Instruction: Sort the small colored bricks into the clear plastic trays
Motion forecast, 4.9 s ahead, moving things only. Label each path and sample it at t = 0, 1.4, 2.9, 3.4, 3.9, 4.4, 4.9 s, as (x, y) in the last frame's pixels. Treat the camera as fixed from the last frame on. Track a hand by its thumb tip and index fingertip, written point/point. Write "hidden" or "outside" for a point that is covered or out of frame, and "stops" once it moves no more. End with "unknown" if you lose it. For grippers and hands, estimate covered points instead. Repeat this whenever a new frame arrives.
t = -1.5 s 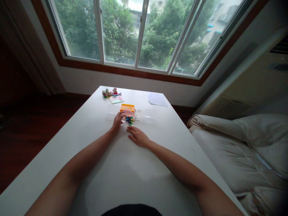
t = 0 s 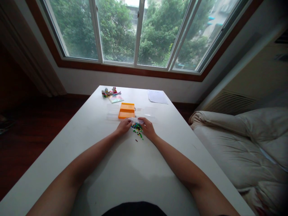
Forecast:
small clear plastic box: (136, 124) (134, 126) (134, 127) (134, 127) (134, 127) (134, 127) (150, 114)
right hand: (141, 123)/(138, 119) (140, 125)/(139, 121) (139, 126)/(137, 121) (138, 127)/(136, 122) (137, 129)/(134, 123) (138, 127)/(135, 122) (156, 115)/(156, 112)

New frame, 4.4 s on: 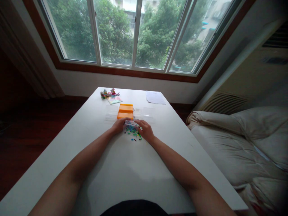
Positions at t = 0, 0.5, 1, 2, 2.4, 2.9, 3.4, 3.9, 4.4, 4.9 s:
small clear plastic box: (132, 126) (148, 114) (166, 114) (161, 114) stops
pile of small colored bricks: (133, 131) (135, 130) (137, 130) (134, 128) (132, 127) (139, 129) (138, 129) stops
left hand: (128, 125)/(132, 120) (132, 125)/(134, 122) (137, 128)/(138, 123) (149, 145)/(150, 144) (144, 137)/(147, 135) (142, 132)/(143, 125) (137, 132)/(139, 125) (133, 128)/(136, 127) (130, 124)/(133, 124) (134, 127)/(135, 124)
right hand: (136, 127)/(134, 122) (153, 114)/(153, 112) (170, 113)/(168, 115) (167, 115)/(167, 115) (167, 117)/(166, 115) (166, 115)/(165, 115) (154, 115)/(153, 116) (140, 127)/(141, 128) (139, 124)/(139, 125) (142, 121)/(140, 122)

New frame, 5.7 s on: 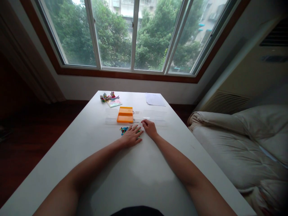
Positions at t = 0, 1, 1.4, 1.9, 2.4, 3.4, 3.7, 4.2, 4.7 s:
left hand: (142, 140)/(144, 132) (130, 138)/(133, 126) (130, 133)/(131, 125) (131, 133)/(133, 125) (130, 132)/(132, 125) (125, 136)/(123, 126) stops
right hand: (144, 122)/(142, 123) (135, 134)/(133, 126) (133, 132)/(131, 124) (135, 131)/(133, 126) (135, 132)/(134, 126) (138, 140)/(140, 127) (138, 139)/(140, 127) unknown

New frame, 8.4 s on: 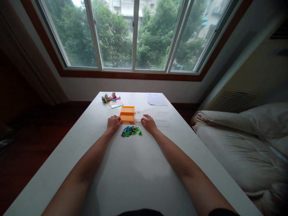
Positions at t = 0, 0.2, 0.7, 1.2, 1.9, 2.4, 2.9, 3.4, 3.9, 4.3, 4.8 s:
left hand: (122, 121)/(121, 121) (121, 121)/(121, 121) (118, 121)/(120, 118) (119, 121)/(121, 120) (120, 122)/(122, 120) (120, 122)/(121, 121) (120, 122)/(121, 121) (118, 122)/(121, 118) (118, 121)/(120, 118) (136, 132)/(137, 128) (133, 131)/(134, 125)
right hand: (142, 121)/(142, 121) (143, 121)/(142, 121) (157, 116)/(156, 116) (161, 119)/(159, 119) (155, 120)/(154, 119) (154, 120)/(154, 121) (154, 120)/(154, 121) (160, 119)/(158, 117) (160, 118)/(157, 118) (148, 121)/(145, 121) (140, 135)/(141, 131)

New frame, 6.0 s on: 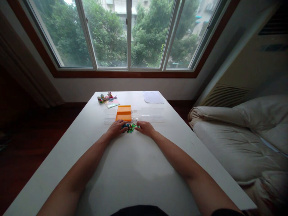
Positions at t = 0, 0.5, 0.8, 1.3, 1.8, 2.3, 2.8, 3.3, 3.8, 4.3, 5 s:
left hand: (127, 128)/(129, 123) (121, 133)/(123, 124) (122, 131)/(123, 124) (119, 131)/(119, 126) (119, 131)/(118, 125) (121, 134)/(118, 124) (122, 134)/(120, 124) (121, 135)/(120, 124) (120, 135)/(120, 125) (119, 135)/(120, 125) (115, 132)/(118, 130)
right hand: (136, 128)/(138, 127) (141, 130)/(143, 126) (139, 128)/(142, 126) (138, 128)/(141, 127) (139, 129)/(140, 126) (138, 133)/(138, 125) (138, 134)/(138, 125) (138, 137)/(138, 124) (138, 136)/(138, 124) (138, 134)/(138, 124) (138, 132)/(137, 125)

